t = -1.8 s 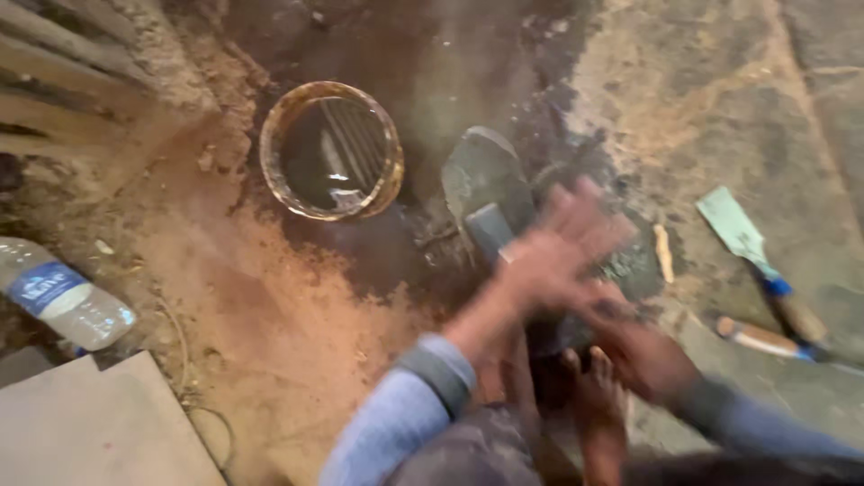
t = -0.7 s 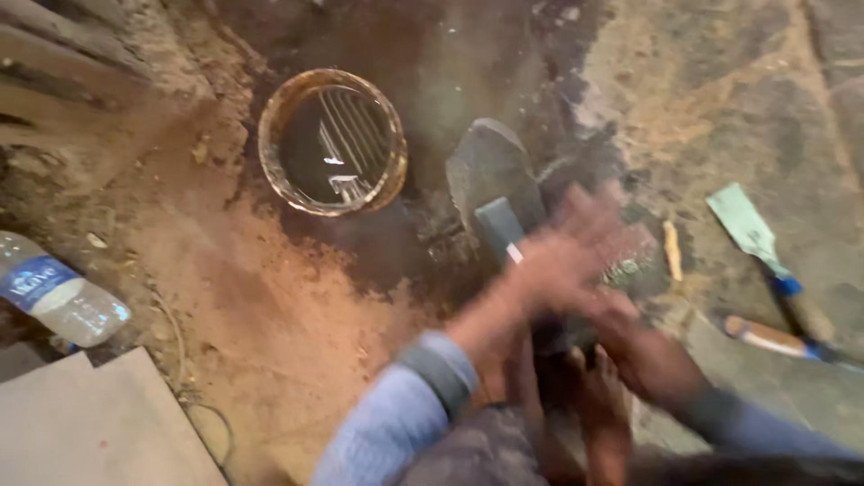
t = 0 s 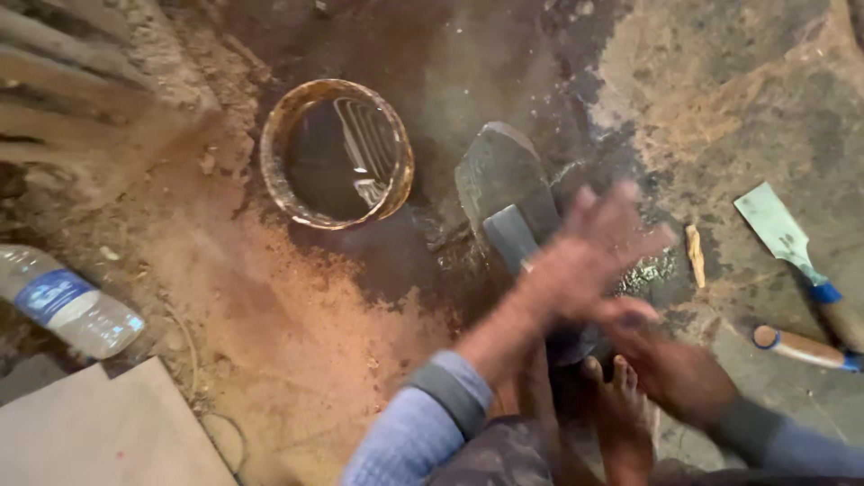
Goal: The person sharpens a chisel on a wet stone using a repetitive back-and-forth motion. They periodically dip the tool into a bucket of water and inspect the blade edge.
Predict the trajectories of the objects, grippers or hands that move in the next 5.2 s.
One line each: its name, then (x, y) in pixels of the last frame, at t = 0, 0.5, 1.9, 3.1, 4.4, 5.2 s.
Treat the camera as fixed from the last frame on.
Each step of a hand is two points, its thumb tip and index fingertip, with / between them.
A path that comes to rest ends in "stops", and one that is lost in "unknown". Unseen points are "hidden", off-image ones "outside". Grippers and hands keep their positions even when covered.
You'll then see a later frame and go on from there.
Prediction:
narrow chisel with orange handle: (594, 327) (611, 349) (543, 242) (596, 308) (672, 361) (651, 333)
left hand: (644, 307)/(660, 223) (659, 339)/(683, 258) (589, 204)/(578, 131) (645, 279)/(652, 195) (676, 294)/(694, 233) (549, 211)/(545, 201)
right hand: (619, 353)/(595, 311) (623, 360)/(604, 323) (570, 283)/(551, 247) (610, 338)/(586, 297) (683, 354)/(679, 420) (672, 332)/(650, 372)

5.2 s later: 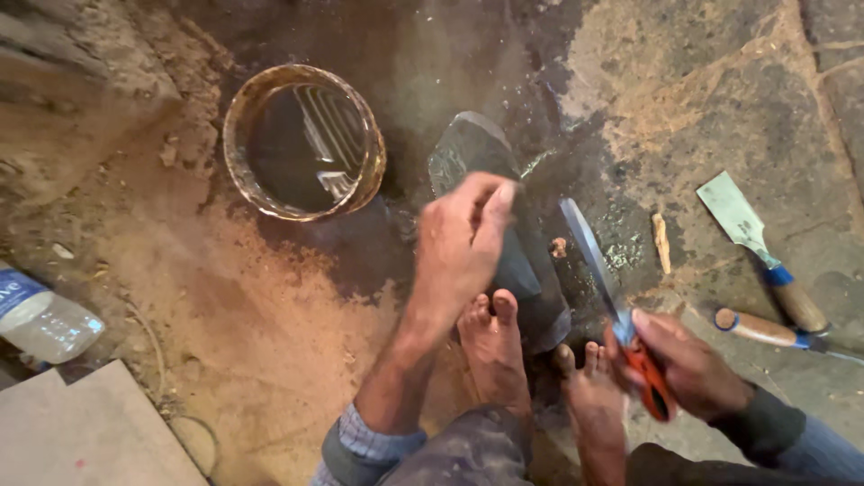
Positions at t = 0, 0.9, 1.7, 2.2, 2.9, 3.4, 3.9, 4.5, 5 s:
narrow chisel with orange handle: (618, 319) (558, 259) (566, 266) (522, 202) (568, 281) (553, 255) (517, 197) (525, 210) (505, 174)
left hand: (519, 200)/(515, 191) (509, 222)/(501, 194) (551, 267)/(538, 218) (505, 170)/(484, 128) (552, 281)/(538, 227) (528, 251)/(527, 225) (507, 196)/(483, 155) (516, 212)/(491, 169) (498, 173)/(471, 133)
right hand: (638, 317)/(618, 356) (579, 302)/(567, 250) (580, 295)/(563, 252) (543, 236)/(523, 195) (565, 330)/(569, 278) (573, 296)/(555, 249) (546, 242)/(526, 202) (556, 260)/(535, 219) (537, 217)/(517, 181)

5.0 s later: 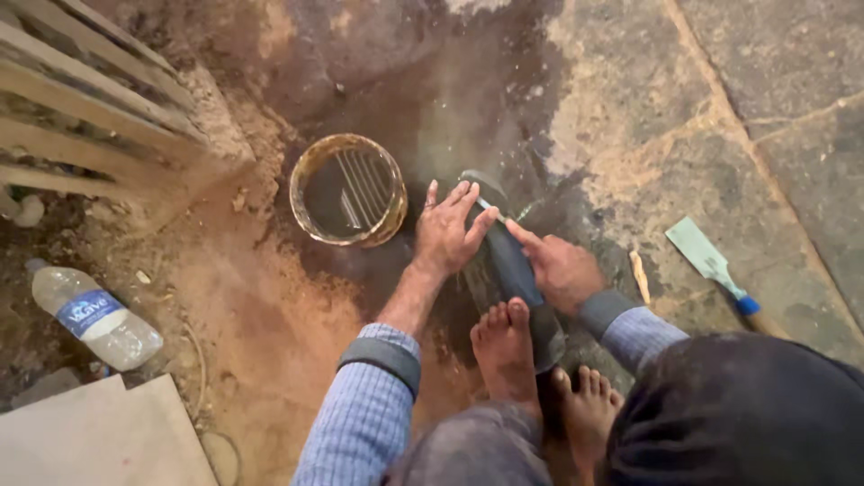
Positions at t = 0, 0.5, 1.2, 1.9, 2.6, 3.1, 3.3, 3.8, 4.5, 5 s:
narrow chisel with orange handle: (505, 223) (512, 233) (520, 243) (555, 309) (555, 309) (563, 325) (507, 234) (520, 230) stops
left hand: (499, 221)/(477, 191) (495, 233)/(480, 202) (503, 235)/(490, 209) (539, 299)/(519, 262) (539, 300)/(521, 263) (548, 313)/(527, 271) (500, 234)/(483, 202) (496, 229)/(473, 188) (501, 223)/(482, 186) (500, 222)/(488, 191)
right hand: (534, 260)/(516, 229) (542, 271)/(524, 243) (545, 284)/(528, 250) (576, 344)/(556, 300) (577, 355)/(553, 303) (575, 359)/(553, 308) (539, 280)/(518, 243) (549, 273)/(529, 231) (549, 274)/(532, 238) (548, 274)/(534, 242)

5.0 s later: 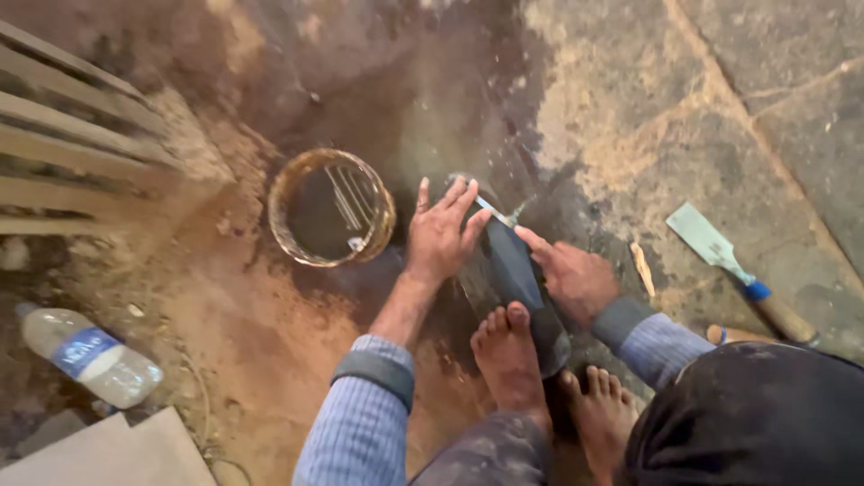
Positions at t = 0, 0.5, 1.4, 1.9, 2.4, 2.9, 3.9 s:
narrow chisel with orange handle: (516, 228) (530, 256) (567, 315) (541, 273) (528, 244) (525, 229) (609, 284)
left hand: (492, 222)/(477, 191) (512, 250)/(497, 216) (549, 311)/(523, 258) (531, 269)/(506, 226) (517, 236)/(501, 207) (513, 218)/(499, 189) (504, 242)/(486, 214)
right hand: (547, 271)/(530, 238) (565, 302)/(547, 265) (581, 353)/(565, 303) (564, 314)/(546, 271) (552, 295)/(538, 252) (549, 273)/(538, 241) (629, 290)/(592, 257)

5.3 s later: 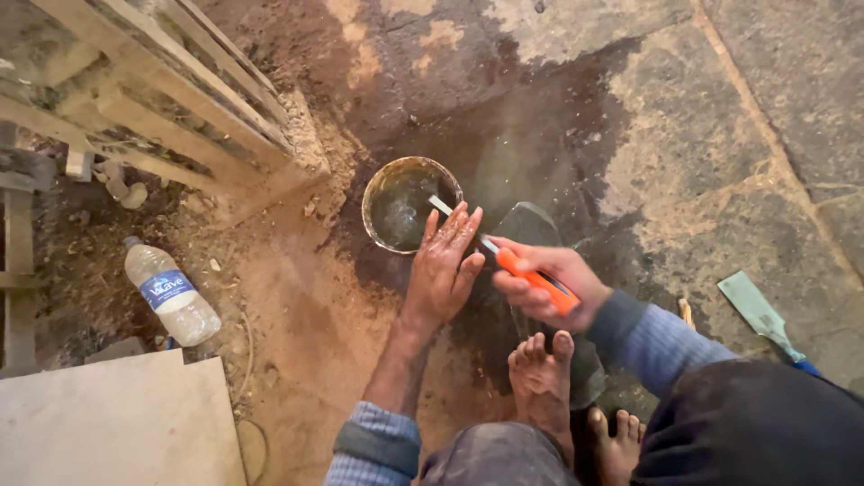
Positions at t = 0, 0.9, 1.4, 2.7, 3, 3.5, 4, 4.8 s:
narrow chisel with orange handle: (501, 252) (635, 304) (629, 308) (606, 346) (575, 298) (557, 285) (558, 287) (596, 337)
left hand: (479, 251)/(474, 208) (605, 224)/(595, 189) (575, 202)/(585, 206) (645, 325)/(651, 265) (612, 269)/(609, 216) (588, 251)/(580, 195) (587, 264)/(590, 206) (622, 308)/(627, 246)
right hand: (519, 259)/(490, 247) (668, 374)/(619, 289) (662, 372)/(609, 295) (624, 395)/(614, 350) (605, 343)/(591, 311) (585, 325)/(571, 294) (591, 333)/(576, 301) (618, 380)/(601, 340)

